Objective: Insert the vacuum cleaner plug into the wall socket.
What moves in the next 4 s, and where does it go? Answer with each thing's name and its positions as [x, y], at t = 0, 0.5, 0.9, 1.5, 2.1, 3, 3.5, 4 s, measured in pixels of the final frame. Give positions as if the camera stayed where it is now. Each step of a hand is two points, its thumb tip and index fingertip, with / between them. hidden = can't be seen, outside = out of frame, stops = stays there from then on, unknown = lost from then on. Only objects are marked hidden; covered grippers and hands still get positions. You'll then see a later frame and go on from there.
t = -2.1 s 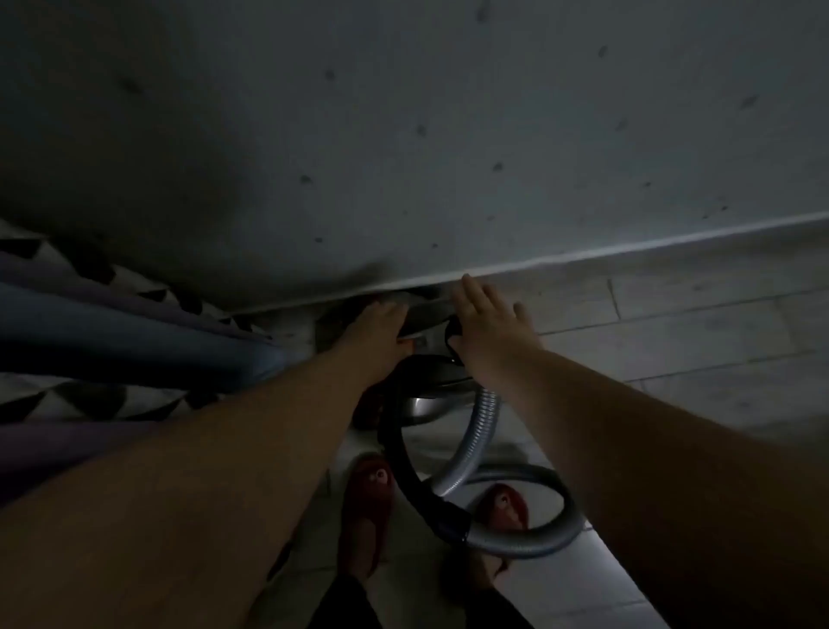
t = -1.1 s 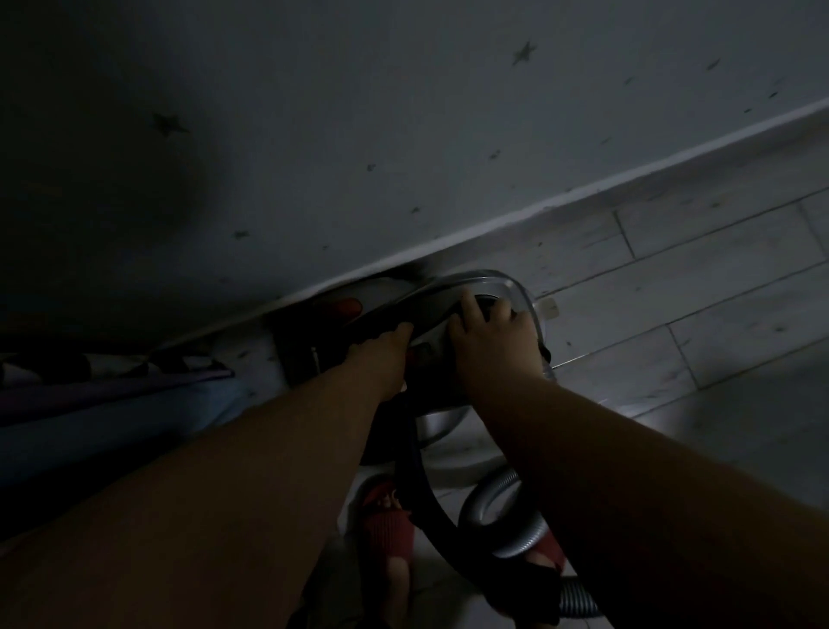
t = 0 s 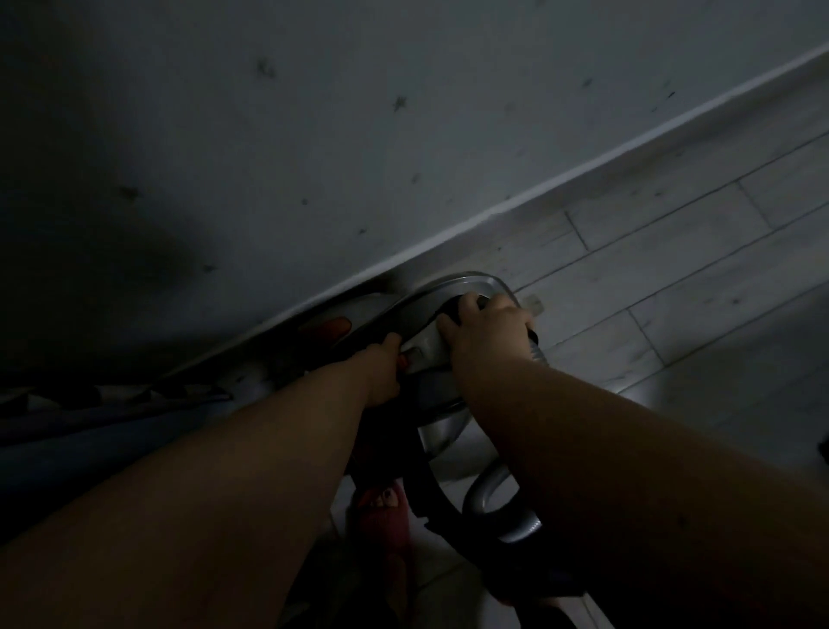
grey canister vacuum cleaner: [412, 363] [703, 274] outside outside outside outside outside outside
left hand: [396, 386]/[396, 343] [721, 267]/[692, 224] outside outside outside outside outside outside
right hand: [465, 365]/[453, 308] outside outside outside outside outside outside outside

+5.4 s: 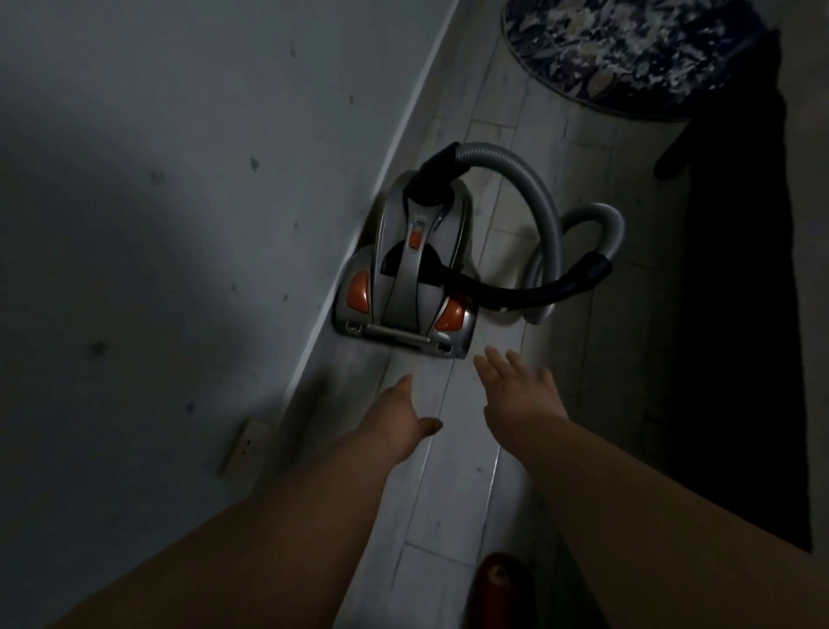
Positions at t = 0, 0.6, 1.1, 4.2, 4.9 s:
black power plug with cord: hidden hidden hidden [419, 391] [364, 444]
left hand: [444, 419]/[409, 370] [427, 410]/[410, 380] [432, 392]/[418, 362] [422, 389]/[430, 388] [385, 430]/[389, 421]
right hand: [500, 404]/[480, 344] [445, 404]/[448, 370] [444, 368]/[443, 367] [437, 389]/[421, 362] [424, 383]/[409, 373]

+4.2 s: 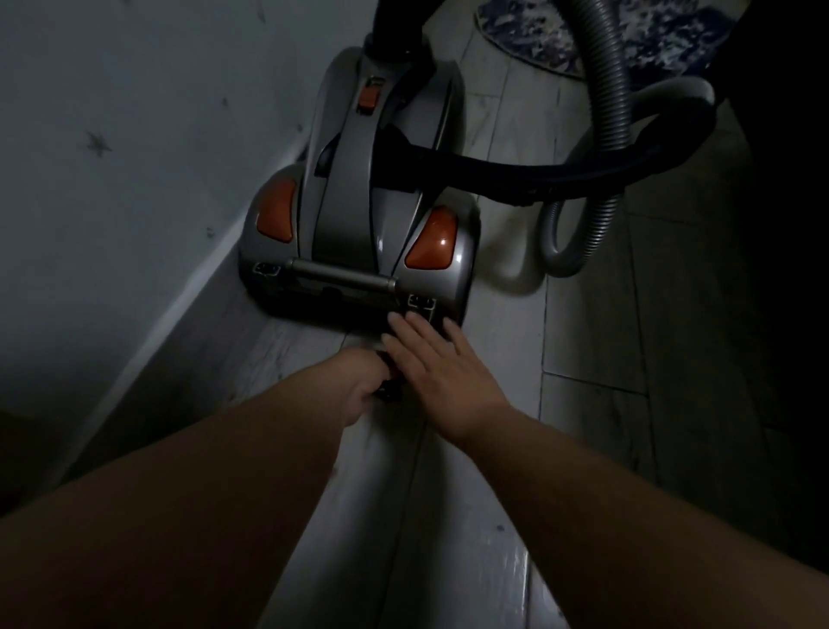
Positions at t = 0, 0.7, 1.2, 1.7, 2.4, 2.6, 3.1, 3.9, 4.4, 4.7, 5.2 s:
black power plug with cord: [389, 379] [274, 477] [220, 463] [364, 378] [309, 407] [365, 369] [332, 401] [346, 396] [326, 477] [325, 470] [307, 504]
left hand: [393, 375]/[408, 371] [319, 446]/[330, 433] [334, 389]/[348, 385] [356, 388]/[355, 387] [295, 419]/[312, 416] [359, 378]/[358, 386] [314, 409]/[338, 409] [337, 413]/[352, 409] [363, 402]/[379, 405] [353, 424]/[368, 428] [334, 422]/[358, 420]
right hand: [420, 369]/[389, 319] [396, 364]/[370, 351] [388, 362]/[366, 353] [385, 359]/[367, 350] [384, 357]/[364, 340] [383, 351]/[365, 338] [382, 361]/[363, 354] [379, 361]/[363, 357] [386, 362]/[371, 349] [384, 360]/[370, 349] [382, 361]/[363, 348]

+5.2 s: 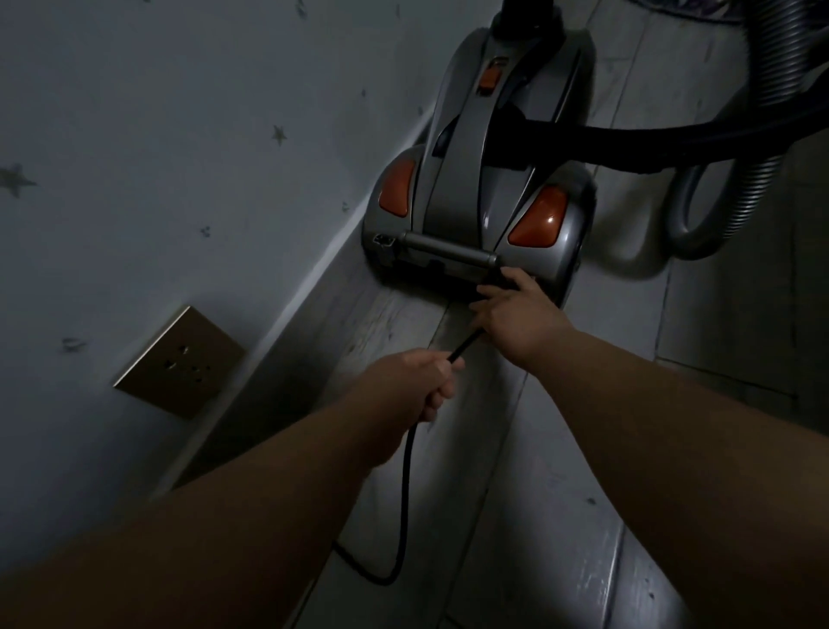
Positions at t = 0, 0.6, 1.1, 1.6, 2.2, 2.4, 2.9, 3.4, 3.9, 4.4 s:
black power plug with cord: [413, 431] [427, 412] [446, 404] [423, 421] [407, 441] [430, 404] [406, 434] [473, 350] [434, 376] [435, 384]
left hand: [439, 367]/[459, 368] [462, 353]/[477, 364] [480, 341]/[488, 350] [457, 389]/[465, 399] [433, 410]/[451, 412] [466, 372]/[469, 382] [436, 399]/[454, 400] [470, 355]/[473, 365] [445, 390]/[453, 388] [426, 398]/[445, 403]
right hand: [482, 325]/[464, 313] [483, 326]/[471, 317] [483, 323]/[467, 316] [492, 328]/[478, 319] [494, 337]/[479, 331] [489, 330]/[474, 325] [488, 331]/[473, 323] [491, 339]/[485, 340] [490, 337]/[479, 335] [484, 330]/[473, 328]

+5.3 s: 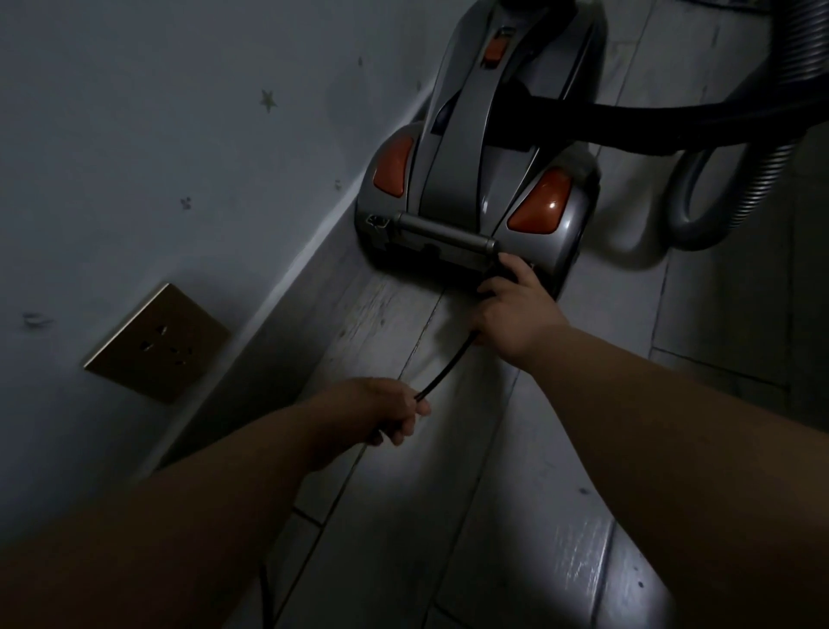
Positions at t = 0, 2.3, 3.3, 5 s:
black power plug with cord: [422, 394] [298, 526] [305, 374] [293, 302]
left hand: [414, 411]/[429, 413] [200, 556]/[212, 531] [233, 435]/[236, 433] [134, 367]/[182, 354]
right hand: [476, 322]/[467, 314] [246, 490]/[237, 477] [219, 397]/[249, 420] [139, 350]/[185, 322]

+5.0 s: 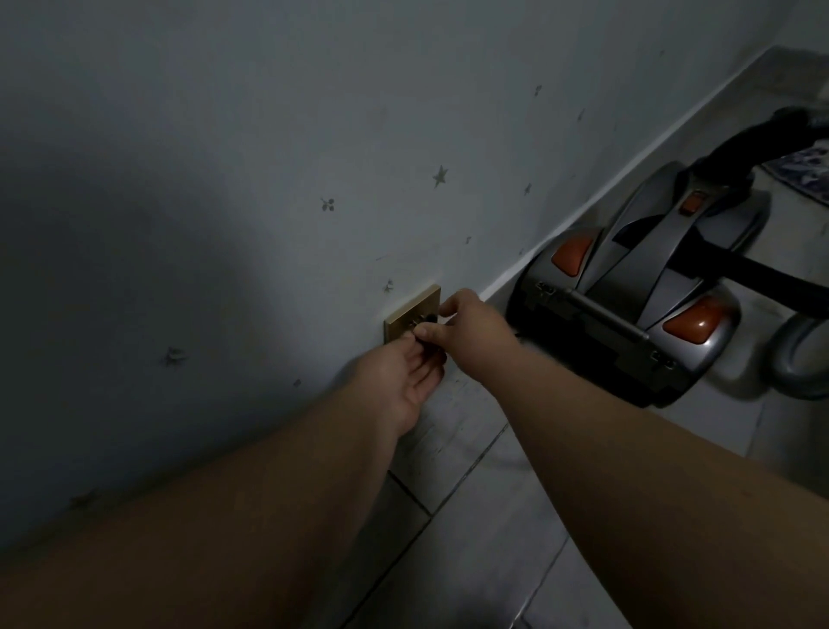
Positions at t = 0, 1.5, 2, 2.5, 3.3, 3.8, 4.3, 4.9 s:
black power plug with cord: [429, 324] [424, 323] [532, 475] stops
left hand: [418, 336]/[434, 338] [421, 318]/[423, 333] [422, 327]/[421, 349] [564, 137]/[597, 147] outside/[772, 83] [731, 191]/[665, 193] [718, 205]/[650, 204] [723, 209]/[653, 206]
right hand: [414, 326]/[436, 317] [422, 301]/[448, 319] [454, 307]/[453, 319] [639, 103]/[608, 141] outside [756, 123]/[734, 130] [741, 180]/[744, 155] [724, 159]/[714, 162]

